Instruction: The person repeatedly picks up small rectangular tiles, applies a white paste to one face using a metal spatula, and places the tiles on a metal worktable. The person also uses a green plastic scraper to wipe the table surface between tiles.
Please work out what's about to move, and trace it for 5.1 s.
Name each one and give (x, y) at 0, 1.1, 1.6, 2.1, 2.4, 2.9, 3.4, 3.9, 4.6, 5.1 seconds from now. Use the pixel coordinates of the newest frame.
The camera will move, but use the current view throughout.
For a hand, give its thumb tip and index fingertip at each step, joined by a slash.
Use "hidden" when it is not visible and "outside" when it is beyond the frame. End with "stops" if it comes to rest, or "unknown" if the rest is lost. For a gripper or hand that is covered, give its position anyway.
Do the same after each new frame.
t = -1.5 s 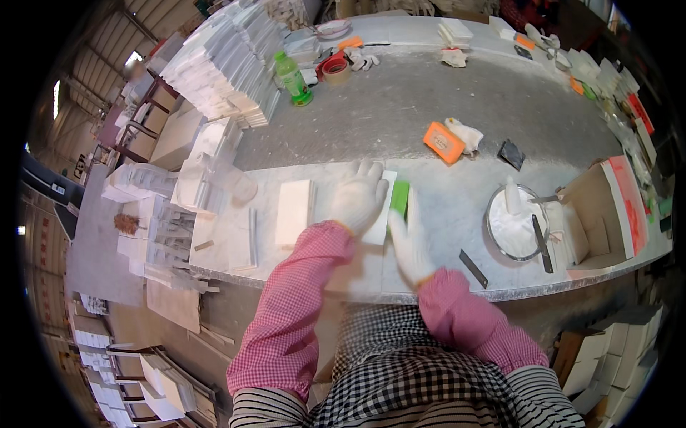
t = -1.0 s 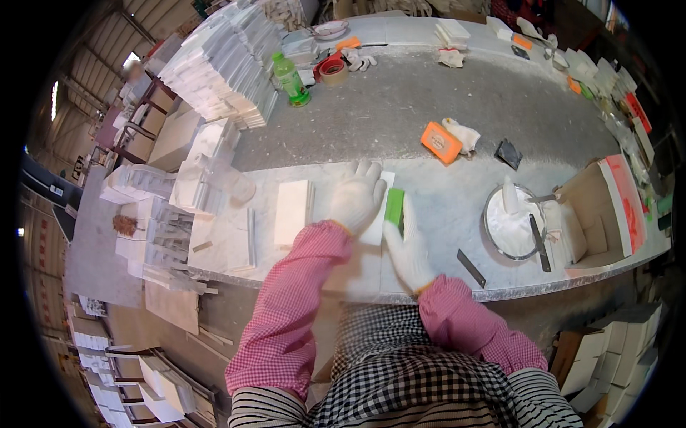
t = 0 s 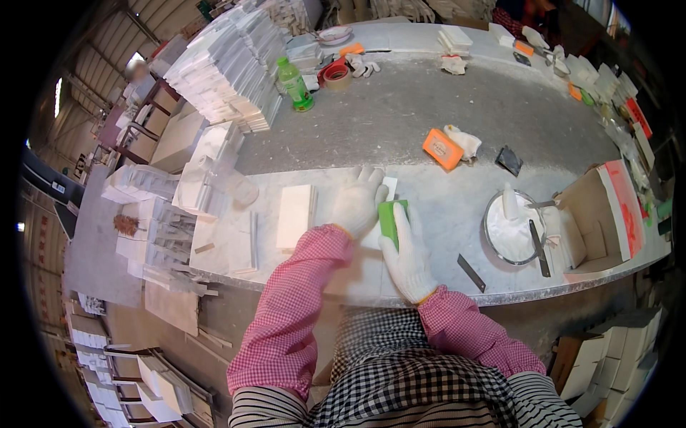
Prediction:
green sanding block: (390, 219) (420, 228) (415, 203) (416, 204) (414, 226) (409, 216) (444, 210) (453, 216) stops
white marble tile with dark veins: (375, 214) (374, 215) (377, 217) (381, 217) (382, 218) (378, 217) (383, 214) (388, 193) (359, 202) (363, 196)
left hand: (383, 188)/(381, 179) (382, 247)/(394, 199) (388, 233)/(390, 197) (384, 229)/(390, 198) (386, 233)/(391, 196) (391, 237)/(391, 194) (393, 240)/(387, 195) (395, 221)/(373, 184) (315, 191)/(284, 193) (373, 218)/(341, 199)
right hand: (386, 232)/(399, 199) (425, 228)/(428, 211) (414, 206)/(416, 191) (414, 205)/(418, 188) (409, 239)/(422, 213) (403, 231)/(417, 201) (435, 238)/(448, 209) (421, 272)/(424, 253) (419, 275)/(422, 261) (419, 275)/(421, 261)

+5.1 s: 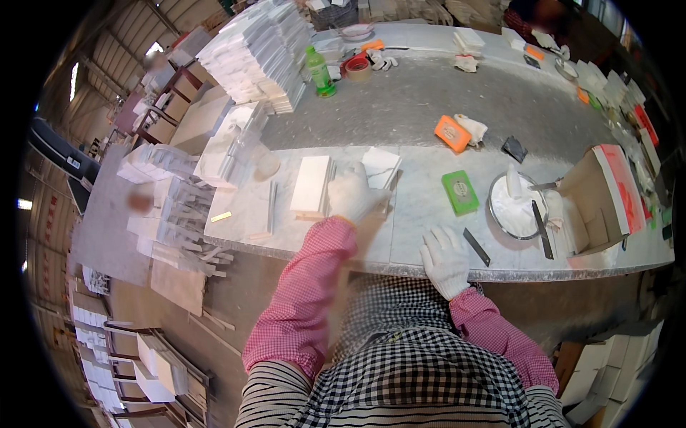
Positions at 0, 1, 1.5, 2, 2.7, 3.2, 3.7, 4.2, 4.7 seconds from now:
white marble tile with dark veins: (377, 173) (407, 225) (412, 216) (397, 215) (392, 218) (399, 222) (402, 225) (402, 225) (405, 232)
left hand: (386, 192)/(358, 174) (388, 248)/(396, 209) (378, 226)/(354, 195) (389, 229)/(390, 212) (374, 218)/(386, 213) (381, 222)/(395, 218) (382, 219)/(395, 216) (401, 233)/(403, 228) (397, 249)/(403, 232)
right hand: (427, 247)/(429, 233) (442, 223)/(436, 211) (442, 227)/(434, 211) (416, 246)/(415, 227) (432, 232)/(414, 233) (431, 236)/(415, 233) (434, 232)/(414, 236) (431, 240)/(414, 244) (420, 249)/(415, 248)

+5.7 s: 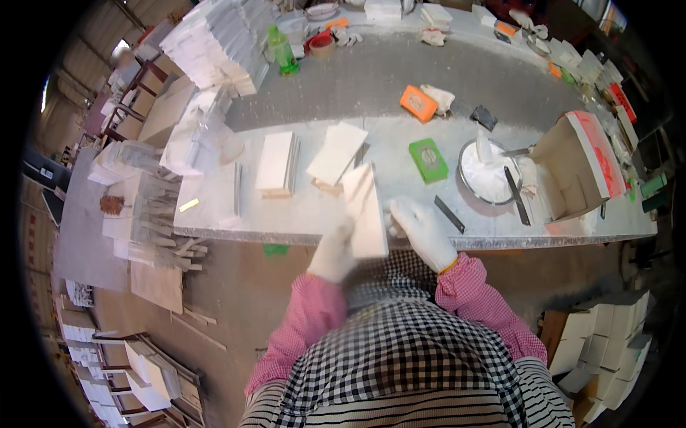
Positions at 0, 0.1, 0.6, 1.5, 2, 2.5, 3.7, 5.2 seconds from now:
white marble tile with dark veins: (366, 210) (362, 204) (363, 200) (384, 129) (334, 87) (322, 94) stops
plain white marble tile: (337, 153) (337, 153) (337, 153) (337, 153) (337, 153) (337, 153) (359, 199) (366, 222)
left hand: (349, 217)/(366, 204) (342, 210)/(362, 200) (344, 200)/(358, 190) (332, 199)/(322, 188) (330, 200)/(324, 194) (329, 203)/(320, 189) (340, 199)/(335, 185) (335, 216)/(363, 212)
right hand: (393, 204)/(382, 213) (397, 202)/(384, 217) (392, 202)/(381, 215) (413, 145)/(405, 151) (346, 92)/(346, 97) (332, 102)/(332, 106) (381, 169)/(377, 171) (394, 178)/(383, 174)

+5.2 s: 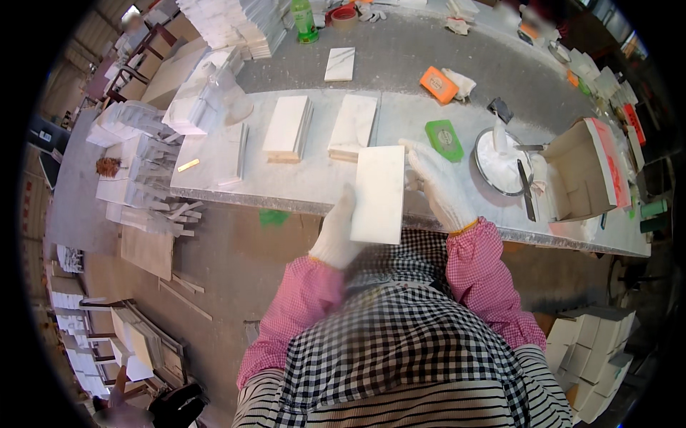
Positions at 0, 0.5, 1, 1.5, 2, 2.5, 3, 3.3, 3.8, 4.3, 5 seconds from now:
plain white marble tile: (378, 195) (371, 186) (381, 200) (370, 172) (304, 124) (286, 117) stops
white marble tile with faint veins: (353, 123) (353, 123) (353, 123) (353, 123) (353, 123) (353, 123) (353, 123) (353, 123) (353, 123) (353, 112) (388, 173)
left hand: (346, 185)/(374, 185) (357, 194)/(376, 191) (365, 193)/(381, 192) (355, 191)/(365, 188) (298, 129)/(300, 131) (282, 113)/(279, 119) (271, 111)/(266, 120) (272, 116)/(263, 127) (355, 140)/(327, 130) (367, 138)/(342, 125) (373, 183)/(352, 158)
right hand: (413, 152)/(400, 148) (378, 254)/(386, 249) (318, 339)/(326, 326) (360, 287)/(369, 275) (400, 269)/(411, 262) (421, 334)/(429, 328) (405, 325)/(412, 315) (384, 218)/(384, 209) (384, 200)/(388, 178) (384, 196)/(389, 179) (406, 163)/(398, 151)

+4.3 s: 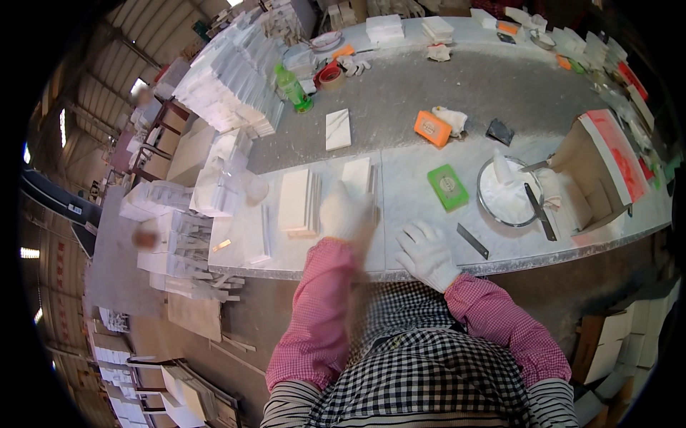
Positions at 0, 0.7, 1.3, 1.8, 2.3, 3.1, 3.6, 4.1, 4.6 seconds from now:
white marble tile with faint veins: (357, 180) (397, 236) (400, 246) (408, 260) (401, 251) (392, 240) (376, 235) (375, 234) (358, 202)
left hand: (374, 202)/(350, 194) (383, 249)/(361, 227) (396, 267)/(397, 249) (405, 273)/(408, 265) (396, 268)/(399, 264) (371, 249)/(381, 240) (351, 238)/(367, 227) (353, 241)/(371, 231) (342, 210)/(352, 214)
right hand: (401, 254)/(402, 237) (410, 224)/(402, 213) (414, 226)/(403, 219) (410, 214)/(422, 194) (424, 207)/(417, 197) (415, 216)/(407, 211) (397, 244)/(390, 242) (402, 251)/(394, 256) (412, 247)/(413, 240)

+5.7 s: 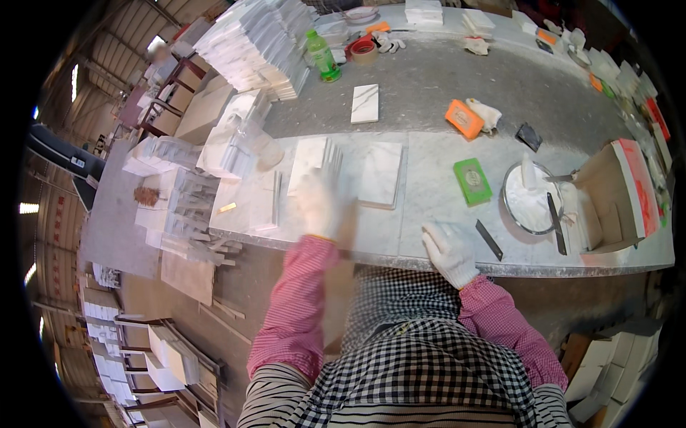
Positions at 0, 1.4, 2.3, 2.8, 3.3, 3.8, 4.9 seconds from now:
white marble tile with faint veins: (379, 172) (434, 223) (429, 232) (425, 236) (421, 237) (284, 192) (259, 196)
left hand: (342, 181)/(326, 178) (403, 234)/(403, 218) (414, 247)/(425, 243) (398, 240)/(414, 233) (409, 252)/(423, 246) (277, 213)/(286, 205) (270, 197)/(258, 189)
right hand: (429, 236)/(428, 228) (453, 209)/(443, 197) (457, 205)/(433, 195) (457, 204)/(432, 201) (457, 207)/(435, 203) (450, 211)/(428, 220) (429, 228)/(417, 231)

